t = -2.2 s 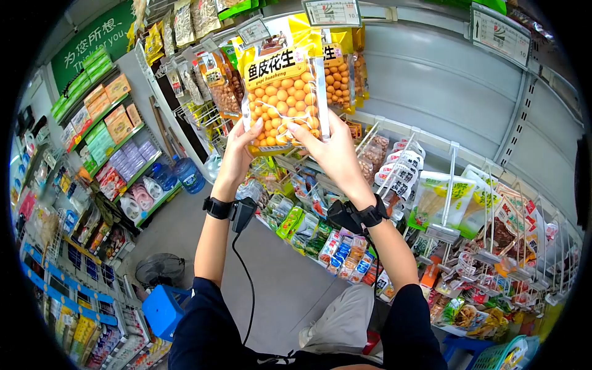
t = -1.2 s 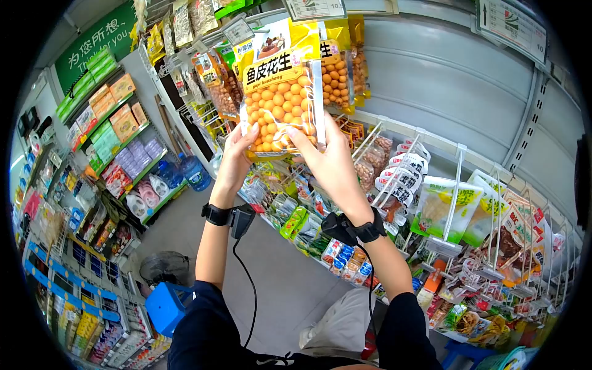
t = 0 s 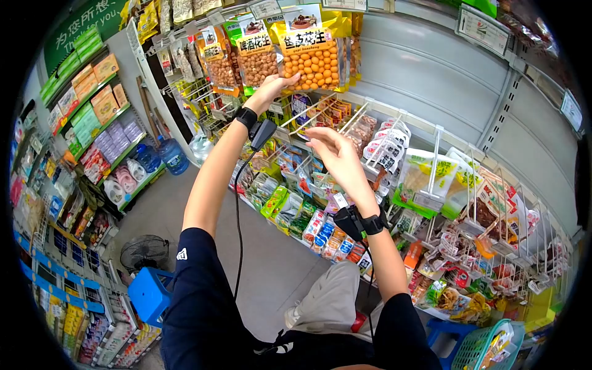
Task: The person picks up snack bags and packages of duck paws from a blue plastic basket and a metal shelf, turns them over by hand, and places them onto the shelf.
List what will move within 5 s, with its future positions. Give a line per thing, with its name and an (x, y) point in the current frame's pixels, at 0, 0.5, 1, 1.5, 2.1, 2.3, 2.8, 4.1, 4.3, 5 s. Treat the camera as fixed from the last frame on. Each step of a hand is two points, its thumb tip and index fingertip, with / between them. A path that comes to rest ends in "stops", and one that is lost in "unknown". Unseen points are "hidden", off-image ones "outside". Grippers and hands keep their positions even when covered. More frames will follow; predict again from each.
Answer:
left hand: (300, 73)/(299, 75) (289, 79)/(284, 79) (305, 76)/(275, 49) (338, 68)/(293, 33) (332, 92)/(284, 54) (332, 163)/(311, 128) (337, 287)/(341, 283) (389, 315)/(393, 312) (392, 314)/(394, 312) (400, 319)/(402, 317)
right hand: (314, 139)/(310, 129) (336, 174)/(329, 164) (368, 223)/(360, 214) (423, 274)/(418, 266) (423, 292)/(419, 283) (424, 301)/(421, 292) (421, 329)/(421, 323) (492, 357)/(494, 358) (486, 352)/(492, 349) (482, 352)/(486, 350)

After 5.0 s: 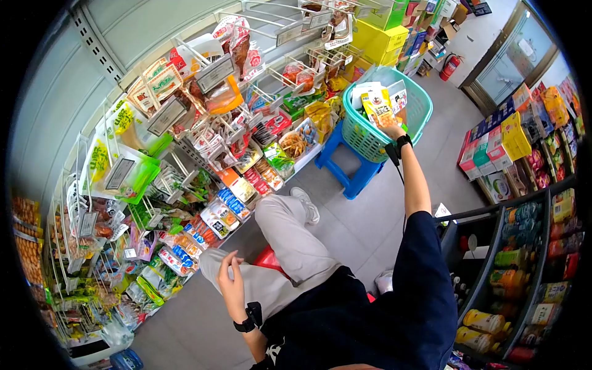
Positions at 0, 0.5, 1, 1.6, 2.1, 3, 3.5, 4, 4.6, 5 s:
yellow bag of coated peanuts: (378, 108) (378, 110) (383, 115) (383, 108) (399, 93) (200, 192) (166, 238) (175, 240) (182, 240) (185, 240)
left hand: (235, 257)/(236, 252) (244, 250)/(246, 244) (253, 251)/(255, 245) (256, 255)/(258, 248) (244, 264)/(242, 255) (203, 273)/(200, 241) (203, 279)/(176, 259) (201, 277)/(172, 268) stops
right hand: (373, 128)/(376, 120) (395, 134)/(389, 124) (398, 130)/(398, 120) (400, 110)/(399, 108) (404, 113)/(408, 108) (270, 244)/(276, 215) (255, 266)/(250, 221) (284, 239)/(263, 210) (253, 262)/(245, 224) (252, 261)/(250, 233)

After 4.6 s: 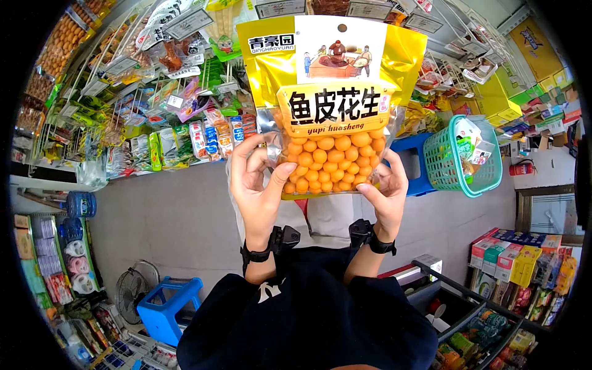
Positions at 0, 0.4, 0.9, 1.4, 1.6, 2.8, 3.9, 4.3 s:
yellow bag of coated peanuts: (333, 111) (338, 113) (338, 110) (352, 105) (351, 107) (352, 105) (349, 113) (340, 114)
left hand: (291, 163)/(262, 137) (291, 164)/(266, 134) (285, 158)/(263, 136) (310, 183)/(276, 132) (307, 178)/(273, 131) (299, 172)/(267, 132) (306, 184)/(277, 140) (305, 179)/(281, 140)
right hand: (356, 185)/(375, 146) (356, 183)/(374, 157) (352, 171)/(372, 162) (367, 172)/(386, 163) (363, 178)/(386, 154) (356, 179)/(389, 140) (362, 185)/(396, 146) (357, 189)/(382, 145)

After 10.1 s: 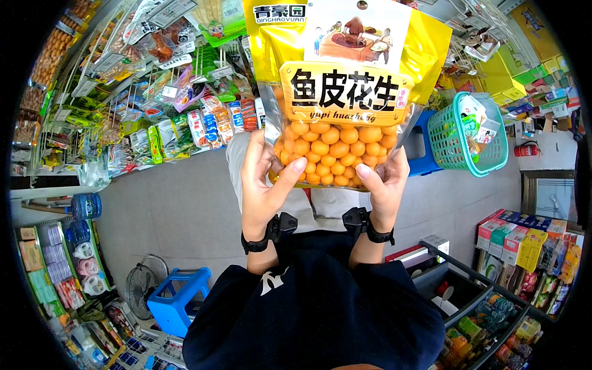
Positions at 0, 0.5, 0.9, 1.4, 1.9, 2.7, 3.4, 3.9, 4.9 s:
yellow bag of coated peanuts: (343, 99) (344, 99) (346, 101) (343, 100) (343, 99) (336, 93) (292, 87) (231, 89) (86, 139)

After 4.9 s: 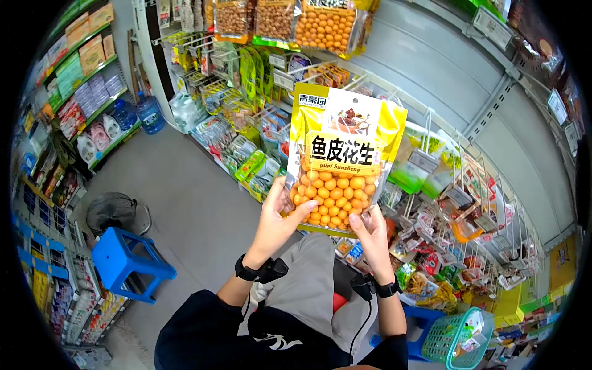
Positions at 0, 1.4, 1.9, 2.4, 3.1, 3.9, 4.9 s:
yellow bag of coated peanuts: (340, 159) (312, 28) (315, 17) (319, 15) stops
left hand: (314, 200)/(303, 177) (290, 47)/(285, 41) (294, 33)/(292, 28) (298, 31)/(295, 25) (298, 25)/(296, 22) (303, 26)/(303, 19) (298, 42)/(283, 38)
right hand: (351, 213)/(354, 201) (333, 61)/(330, 55) (337, 41)/(334, 39) (338, 41)/(337, 42) (337, 34)/(334, 35) (340, 56)/(351, 47) (373, 95)/(366, 85)

